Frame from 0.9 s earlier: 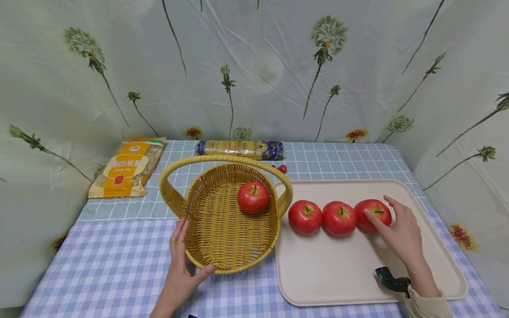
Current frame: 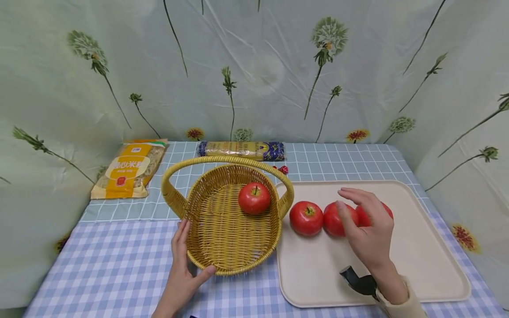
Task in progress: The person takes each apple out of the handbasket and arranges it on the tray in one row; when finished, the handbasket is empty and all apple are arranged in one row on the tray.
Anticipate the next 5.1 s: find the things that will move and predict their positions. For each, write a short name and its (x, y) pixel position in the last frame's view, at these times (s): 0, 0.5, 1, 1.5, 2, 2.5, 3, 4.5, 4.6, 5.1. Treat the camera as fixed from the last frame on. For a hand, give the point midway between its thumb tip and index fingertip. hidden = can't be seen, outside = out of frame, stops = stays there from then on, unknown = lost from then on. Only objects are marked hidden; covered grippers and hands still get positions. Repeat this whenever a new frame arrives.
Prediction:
red apple: (254, 200) (254, 200) (254, 200) (254, 200) (253, 197) (252, 199) (251, 200) (233, 198) (233, 196) (234, 201)
right hand: (339, 198) (286, 217) (241, 217) (234, 195) (234, 190) (243, 194) (239, 196) (222, 195) stops

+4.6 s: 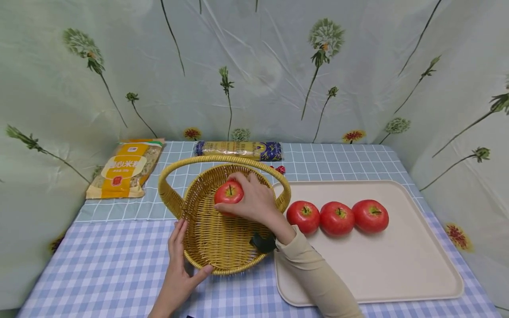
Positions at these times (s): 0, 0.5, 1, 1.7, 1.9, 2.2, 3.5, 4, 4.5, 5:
red apple: (230, 196) (232, 200) (237, 214) (264, 233) (282, 234) (310, 229) (394, 205) (408, 204) (407, 208) (403, 211)
right hand: (219, 194) (220, 197) (226, 212) (258, 231) (276, 231) (308, 226) (399, 196) (417, 197) (415, 200) (409, 201)

